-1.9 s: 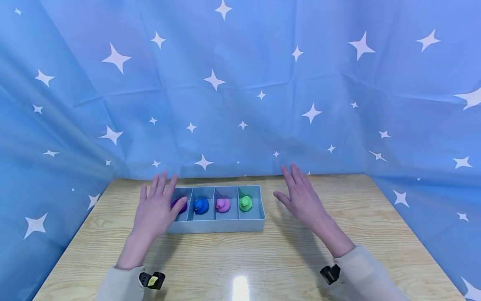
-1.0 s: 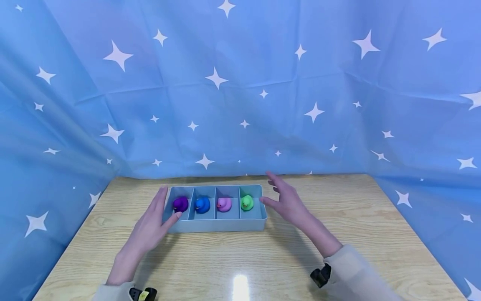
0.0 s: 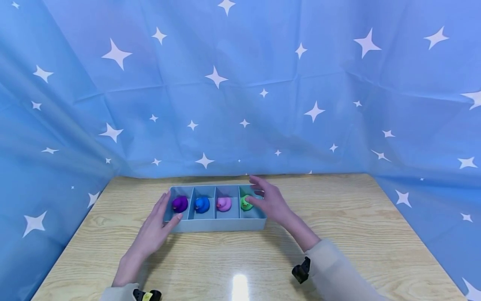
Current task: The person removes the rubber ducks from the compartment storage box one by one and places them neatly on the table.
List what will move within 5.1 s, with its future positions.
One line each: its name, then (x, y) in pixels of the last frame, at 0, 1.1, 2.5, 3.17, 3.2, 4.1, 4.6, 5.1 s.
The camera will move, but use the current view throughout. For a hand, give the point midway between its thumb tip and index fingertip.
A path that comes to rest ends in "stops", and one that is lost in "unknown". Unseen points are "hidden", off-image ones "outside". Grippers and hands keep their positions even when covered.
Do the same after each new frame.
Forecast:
right hand: (253, 188) (249, 196) (250, 202) (249, 205) (249, 205) (249, 204) (250, 199) (252, 195)

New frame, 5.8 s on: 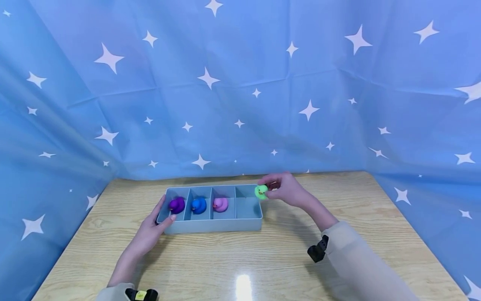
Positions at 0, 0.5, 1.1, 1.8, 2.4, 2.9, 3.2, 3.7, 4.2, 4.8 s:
green rubber duck: (262, 191) (276, 202) (280, 209) stops
right hand: (267, 190) (282, 200) (286, 208) (286, 209) (285, 205) (265, 191) (246, 190) (230, 193) (226, 191) (223, 197)

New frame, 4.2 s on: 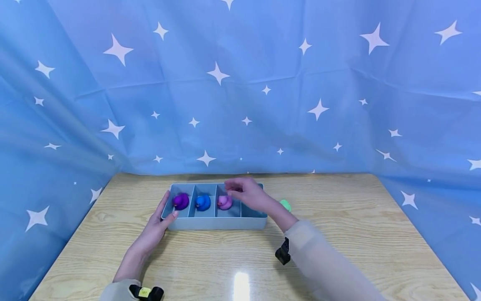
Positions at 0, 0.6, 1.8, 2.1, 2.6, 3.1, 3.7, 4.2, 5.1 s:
pink rubber duck: (225, 202) (225, 202) (224, 203) (224, 204) (224, 207) (224, 208) (224, 206) (228, 197) (255, 192)
right hand: (232, 189) (228, 195) (225, 200) (225, 203) (225, 207) (225, 207) (226, 204) (231, 195) (259, 192)

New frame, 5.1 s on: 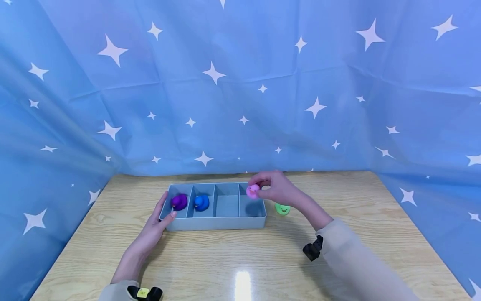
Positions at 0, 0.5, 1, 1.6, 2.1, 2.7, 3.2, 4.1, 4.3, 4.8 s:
pink rubber duck: (253, 191) (265, 196) (278, 198) (287, 199) (298, 202) (303, 208) stops
right hand: (257, 191) (269, 196) (283, 197) (291, 199) (303, 203) (307, 208) (306, 206) (307, 206) (307, 206) (302, 198)

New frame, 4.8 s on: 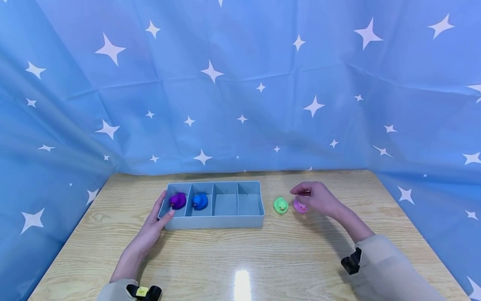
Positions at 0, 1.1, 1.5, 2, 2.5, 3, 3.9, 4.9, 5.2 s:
right hand: (300, 196) (260, 190) (236, 193) (214, 193) (207, 193) (200, 194) (199, 197) stops

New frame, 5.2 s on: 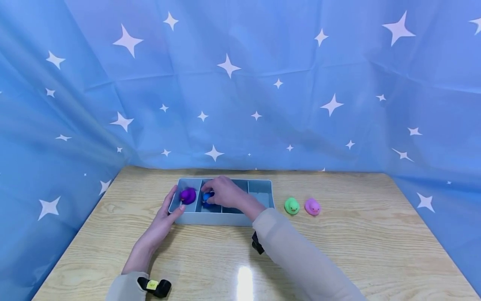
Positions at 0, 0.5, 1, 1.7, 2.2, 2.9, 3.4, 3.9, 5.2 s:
blue rubber duck: (208, 198) (207, 197) (207, 197) (210, 195) (218, 192) (243, 193) (266, 195) (278, 195) (314, 198)
right hand: (209, 197) (208, 195) (209, 194) (214, 192) (224, 189) (249, 191) (272, 193) (286, 192) (323, 197)

